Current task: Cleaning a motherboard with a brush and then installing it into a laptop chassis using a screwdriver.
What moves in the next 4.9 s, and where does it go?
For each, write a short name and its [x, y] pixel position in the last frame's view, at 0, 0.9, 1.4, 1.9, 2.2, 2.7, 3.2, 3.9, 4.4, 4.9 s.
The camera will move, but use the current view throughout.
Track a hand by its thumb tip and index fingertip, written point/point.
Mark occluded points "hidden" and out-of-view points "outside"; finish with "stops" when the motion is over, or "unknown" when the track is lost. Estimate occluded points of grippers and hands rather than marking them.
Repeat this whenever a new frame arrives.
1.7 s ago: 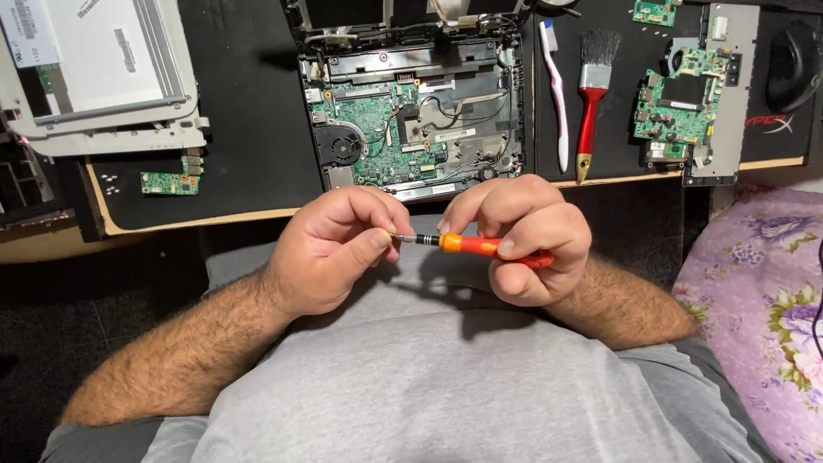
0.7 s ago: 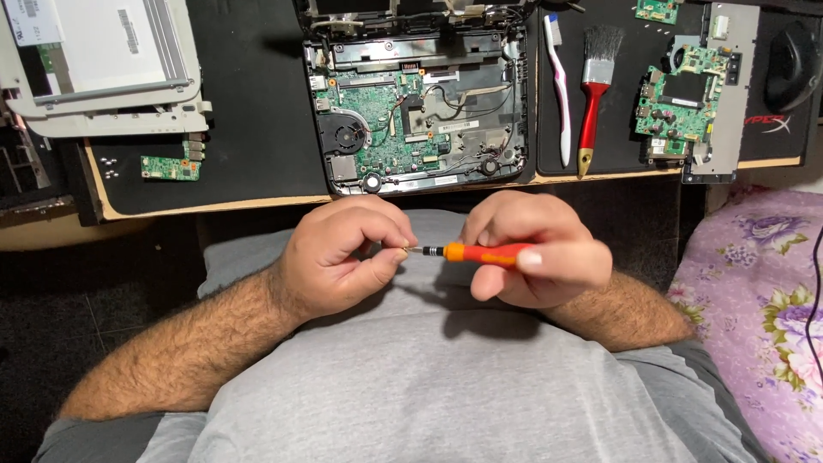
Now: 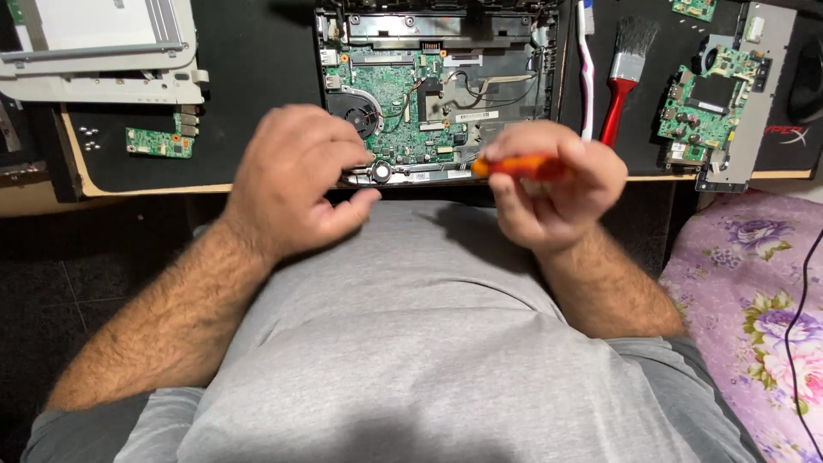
orange and red screwdriver: [512, 167] [471, 148] [462, 148] [448, 152] [442, 156] [452, 163] [457, 154] [459, 164] [440, 162] hidden
left hand: [382, 191]/[370, 164] [378, 180]/[392, 159] [378, 178]/[391, 156] [376, 186]/[381, 158] [377, 185]/[379, 157] [375, 188]/[375, 163] [323, 251]/[323, 244] [214, 409]/[197, 405] [218, 410]/[207, 420] [350, 188]/[352, 182]
right hand: [495, 186]/[568, 151] [467, 154]/[492, 127] [459, 153]/[476, 133] [464, 159]/[459, 142] [453, 167]/[445, 153] [441, 181]/[466, 170] [444, 177]/[461, 158] [449, 202]/[473, 166] [429, 170]/[443, 158] [446, 173]/[429, 143]

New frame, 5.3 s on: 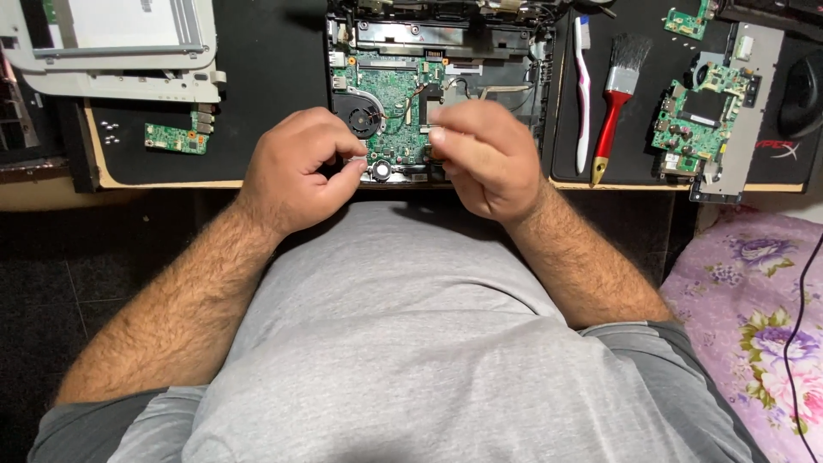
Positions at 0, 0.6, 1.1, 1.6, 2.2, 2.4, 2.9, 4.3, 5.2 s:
left hand: [363, 154]/[362, 154] [367, 156]/[365, 157] [315, 77]/[307, 55] outside [238, 3]/outside [237, 16]/[225, 5] [232, 23]/[220, 17] outside [349, 137]/[351, 131]
right hand: [439, 167]/[425, 136] [441, 168]/[430, 150] [449, 157]/[441, 149] [442, 168]/[435, 154] [444, 165]/[440, 152] [444, 165]/[440, 150] [445, 165]/[441, 149] [447, 163]/[444, 147] [459, 154]/[479, 125]

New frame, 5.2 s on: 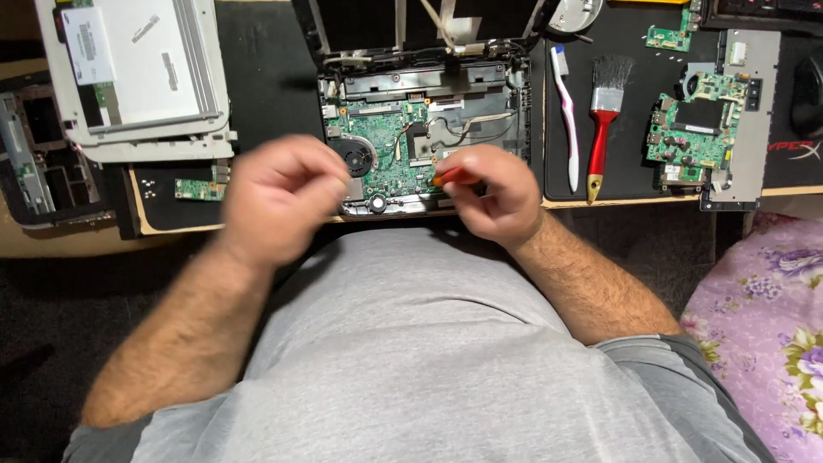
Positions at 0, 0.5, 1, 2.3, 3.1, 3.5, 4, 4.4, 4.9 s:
orange and red screwdriver: [449, 177] [464, 246] [454, 248] [459, 257] [457, 263] [448, 262] [441, 260] [430, 256] [420, 249]
tiny metal screw: hidden [400, 221] [397, 223] [405, 246] [405, 253] [406, 254] [404, 252] [394, 250] [388, 246]
left hand: [338, 176]/[340, 171] [395, 214]/[398, 214] [395, 220]/[397, 219] [407, 253]/[402, 246] [404, 249]/[400, 255] [405, 248]/[404, 254] [401, 248]/[405, 253] [392, 247]/[396, 251] [389, 241]/[387, 246]
right hand: [443, 184]/[453, 157] [470, 267]/[511, 253] [452, 264]/[483, 256] [460, 272]/[496, 253] [462, 278]/[496, 261] [447, 278]/[471, 261] [441, 273]/[458, 253] [429, 271]/[446, 253] [420, 265]/[436, 244]

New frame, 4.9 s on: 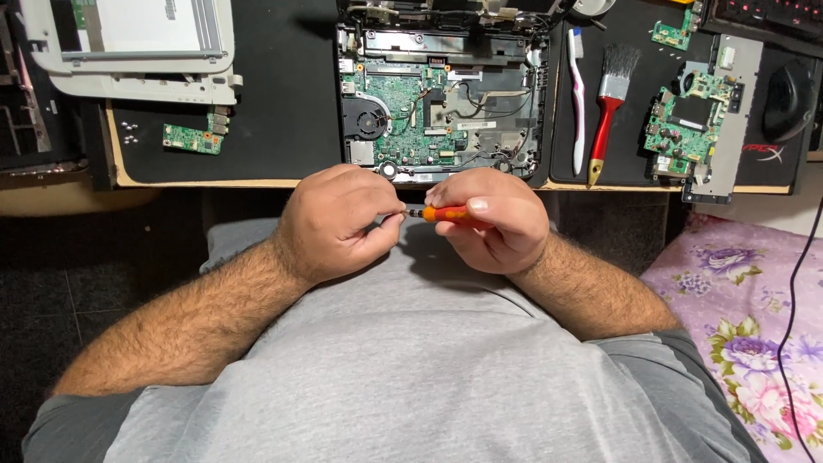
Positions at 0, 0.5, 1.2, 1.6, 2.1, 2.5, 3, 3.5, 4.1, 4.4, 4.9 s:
orange and red screwdriver: [446, 213] [442, 210] [469, 167] [424, 154] [404, 150] [403, 150] hidden hidden hidden hidden [391, 137]
left hand: [405, 207]/[403, 212] [402, 203]/[399, 209] [379, 176]/[371, 165] [376, 175]/[360, 168] [384, 178]/[361, 169] [381, 179]/[363, 167] [397, 164]/[379, 149] [385, 157]/[378, 159] [391, 160]/[387, 146] [393, 158]/[383, 156] [360, 135]/[361, 119]
right hand: [442, 230]/[467, 207] [438, 226]/[465, 204] [458, 179]/[490, 151] [411, 164]/[424, 131] [396, 158]/[398, 127] [395, 158]/[395, 126] [385, 161]/[381, 151] [371, 173]/[366, 165] [363, 159]/[373, 150] [365, 167]/[366, 159] [376, 157]/[384, 140]

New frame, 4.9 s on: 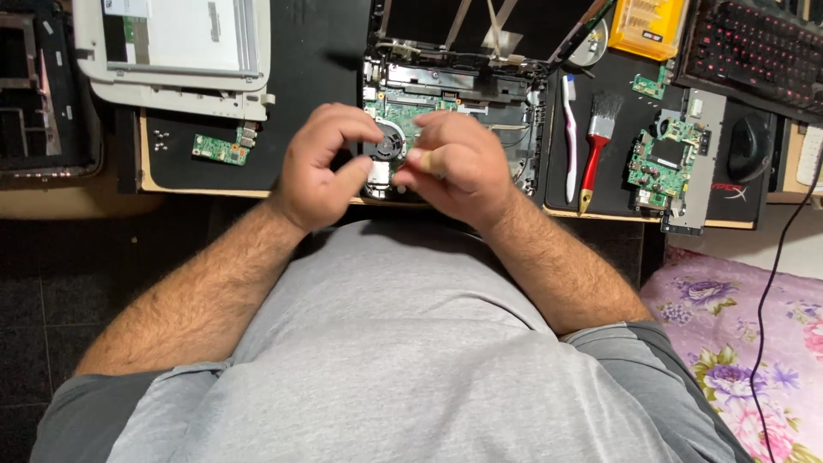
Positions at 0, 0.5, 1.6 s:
orange and red screwdriver: [409, 159] [399, 174] [404, 177]
left hand: [379, 156]/[381, 142] [376, 151]/[381, 144] [381, 165]/[390, 166]
right hand: [394, 177]/[402, 162] [399, 184]/[401, 169] [412, 175]/[418, 175]

